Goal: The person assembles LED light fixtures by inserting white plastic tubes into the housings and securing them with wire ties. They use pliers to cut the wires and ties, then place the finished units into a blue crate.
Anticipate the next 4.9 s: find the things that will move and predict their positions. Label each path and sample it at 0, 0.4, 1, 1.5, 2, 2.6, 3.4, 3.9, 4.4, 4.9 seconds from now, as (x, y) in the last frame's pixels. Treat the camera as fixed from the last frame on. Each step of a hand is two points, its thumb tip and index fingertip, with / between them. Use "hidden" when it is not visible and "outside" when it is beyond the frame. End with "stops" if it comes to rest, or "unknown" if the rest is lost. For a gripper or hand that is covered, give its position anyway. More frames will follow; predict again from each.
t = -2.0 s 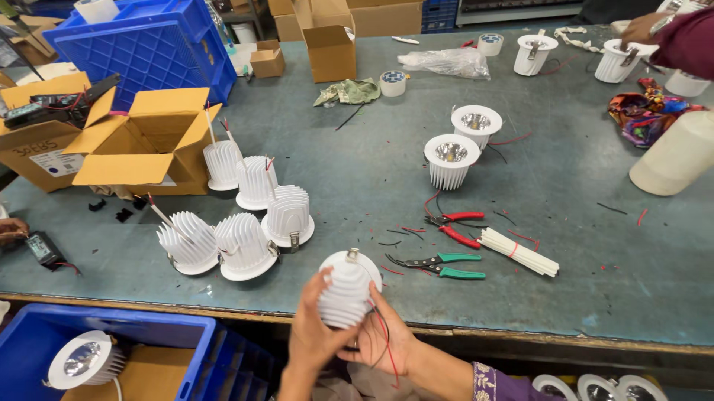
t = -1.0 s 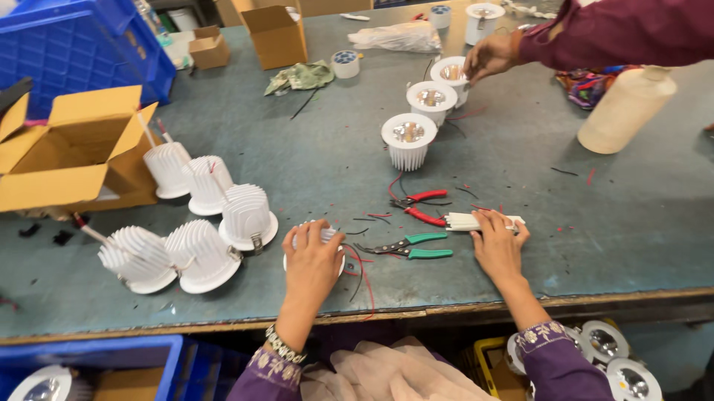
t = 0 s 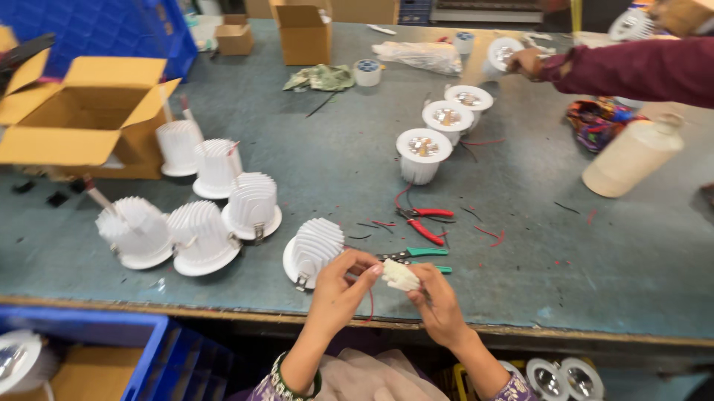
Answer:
tied bundle of white tubes: (402, 276) (413, 279) (478, 247) stops
single white sleeve tube: hidden (378, 274) (260, 315) (352, 343) (447, 277) (441, 268) (519, 302) (487, 261) (466, 249) (437, 269)
left hand: (379, 268)/(377, 266) (351, 267)/(355, 266) (202, 312)/(216, 303) (340, 330)/(337, 324) (346, 261)/(353, 244) (372, 266)/(380, 259) (405, 267)/(394, 264) (408, 279)/(403, 268) (411, 285)/(405, 274) (384, 292)/(376, 252)
right hand: (408, 291)/(406, 270) (419, 289)/(417, 265) (449, 254)/(465, 228) (356, 364)/(348, 358) (450, 274)/(442, 273) (438, 269)/(429, 266) (491, 292)/(503, 283) (470, 266)/(467, 257) (459, 256)/(451, 251) (419, 274)/(418, 266)

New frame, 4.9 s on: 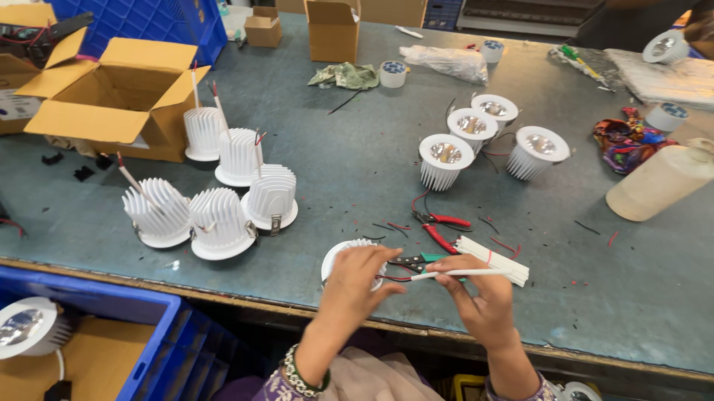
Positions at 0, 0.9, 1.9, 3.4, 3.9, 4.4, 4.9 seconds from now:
white finned LED downlight: (348, 264) (356, 264) (358, 264) (363, 278) stops
single white sleeve tube: (457, 273) (394, 277) (395, 276) (392, 296) (393, 279) hidden hidden
red-handled wire cutters: (441, 228) (441, 228) (441, 228) (441, 228) (439, 226) (459, 248) (461, 267)
left hand: (401, 292)/(396, 251) (380, 291)/(373, 254) (381, 294)/(375, 255) (413, 288)/(414, 282) (415, 272)/(414, 264) (414, 260)/(415, 253) (428, 260)/(430, 254)
right hand: (439, 276)/(438, 268) (379, 278)/(387, 272) (380, 276)/(387, 268) (458, 277)/(458, 265) (437, 245)/(451, 215) (455, 258)/(451, 221) (459, 280)/(452, 244)

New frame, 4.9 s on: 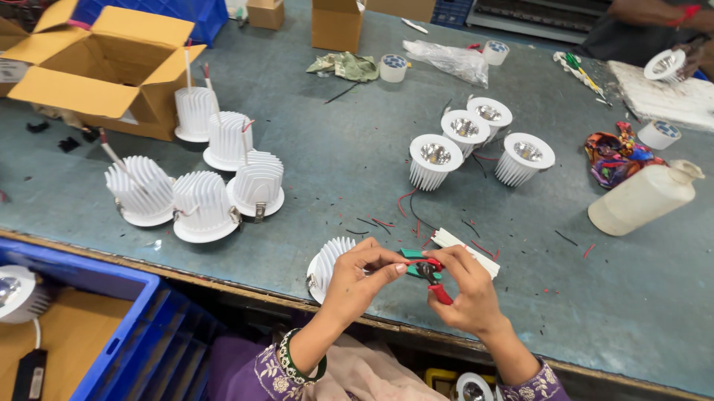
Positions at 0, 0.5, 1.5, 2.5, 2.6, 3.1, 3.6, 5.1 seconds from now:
red-handled wire cutters: (434, 280) (433, 273) (432, 272) (397, 215) stops
green-handled wire strippers: (412, 261) (412, 261) (412, 261) (407, 260) (401, 263) (432, 244) (432, 262) (410, 273)
left hand: (403, 269)/(405, 263) (404, 266)/(407, 261) (403, 266)/(405, 260) (348, 266)/(349, 268) (343, 261)/(346, 263) (363, 263)/(363, 259) (375, 275)/(377, 270) (373, 275)/(372, 267)
right hand: (432, 291)/(428, 255) (435, 284)/(429, 251) (436, 281)/(433, 258) (404, 272)/(409, 242) (403, 276)/(406, 251) (423, 257)/(413, 236) (415, 280)/(404, 247) (412, 282)/(398, 261)

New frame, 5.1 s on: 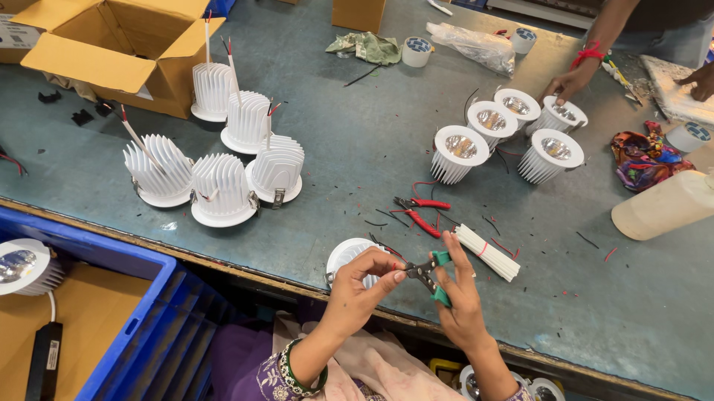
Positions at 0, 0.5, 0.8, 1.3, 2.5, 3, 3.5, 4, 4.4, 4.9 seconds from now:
green-handled wire strippers: (433, 273) (441, 282) (442, 286) (426, 287) (436, 275) (439, 275) (442, 277) (449, 284) (450, 288) (547, 259)
left hand: (402, 276)/(400, 268) (403, 280)/(402, 273) (408, 279)/(405, 271) (407, 269)/(405, 269) (403, 277)/(408, 276) (402, 279)/(405, 279) (407, 286)/(409, 285) (409, 286)/(412, 285) (418, 293)/(417, 296) (408, 276)/(413, 271)
right hand: (438, 285)/(427, 263) (427, 290)/(440, 282) (419, 298)/(442, 286) (421, 306)/(404, 293) (436, 285)/(431, 274) (440, 285)/(429, 272) (440, 287)/(424, 261) (443, 292)/(447, 281) (437, 291)/(462, 292) (541, 261)/(506, 258)

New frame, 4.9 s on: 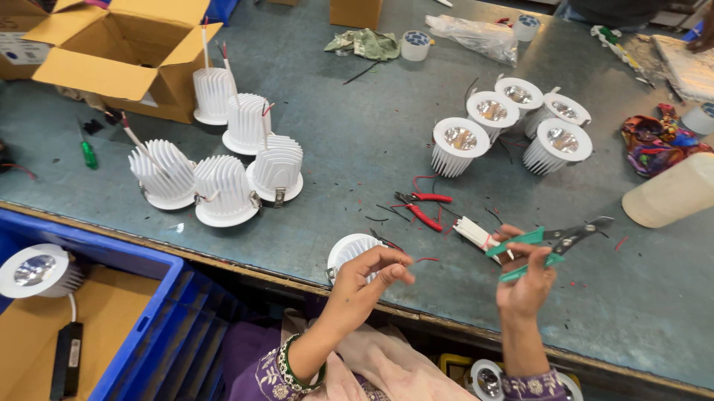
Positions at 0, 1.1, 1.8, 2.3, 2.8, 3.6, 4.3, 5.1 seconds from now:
white finned LED downlight: (356, 261) (311, 268) (24, 183) outside stops
white finned LED downlight: (459, 146) (459, 146) (459, 146) (459, 146) (459, 146) (389, 175) (354, 236) (355, 236)
single white sleeve tube: hidden (285, 231) (53, 132) (99, 103) (168, 59) (168, 59) (168, 59) hidden
green-handled wire strippers: (547, 245) (452, 260) (455, 256) (452, 255) (455, 262) (465, 264) (461, 265) (430, 253)
left hand: (403, 267)/(410, 262) (338, 281)/(299, 238) (111, 173)/(19, 169) (78, 121)/(85, 121) (390, 151)/(387, 128) (362, 161)/(357, 170) (330, 244)/(327, 221) (320, 263)/(315, 249)
right hand: (543, 248)/(507, 245) (449, 260)/(435, 273) (447, 252)/(437, 272) (448, 259)/(435, 262) (449, 266)/(436, 272) (459, 268)/(445, 274) (447, 267)/(447, 270) (485, 238)/(499, 222)

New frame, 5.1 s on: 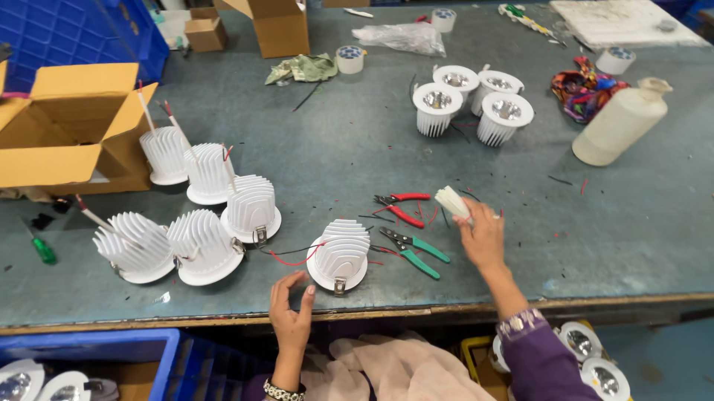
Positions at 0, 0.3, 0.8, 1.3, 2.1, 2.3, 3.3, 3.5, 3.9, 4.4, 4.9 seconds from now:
white finned LED downlight: (339, 255) (339, 255) (339, 255) (339, 255) (339, 255) (339, 255) (339, 255) (339, 255) (333, 265) (332, 270) (327, 274)
tied bundle of white tubes: (460, 208) (414, 267) (401, 285) (407, 289) (447, 257) (448, 222) (462, 243) stops
small bunch of loose white tubes: hidden hidden (375, 280) (381, 287) (245, 303) (271, 283) (281, 261) (278, 259) (284, 267) stops
left hand: (310, 289)/(301, 277) (362, 298)/(357, 290) (382, 284)/(378, 271) (385, 285)/(382, 276) (205, 304)/(206, 297) (243, 272)/(246, 265) (279, 270)/(278, 263) (289, 284)/(294, 272) (290, 283)/(293, 272) (286, 289)/(288, 277) (282, 282)/(282, 276)
right hand: (455, 217)/(462, 199) (412, 270)/(403, 260) (403, 280)/(387, 267) (404, 276)/(390, 274) (437, 266)/(443, 266) (442, 234)/(452, 215) (422, 267)/(422, 264) (422, 269)/(422, 264) (320, 262)/(306, 244) (321, 250)/(313, 252) (340, 226)/(320, 208)

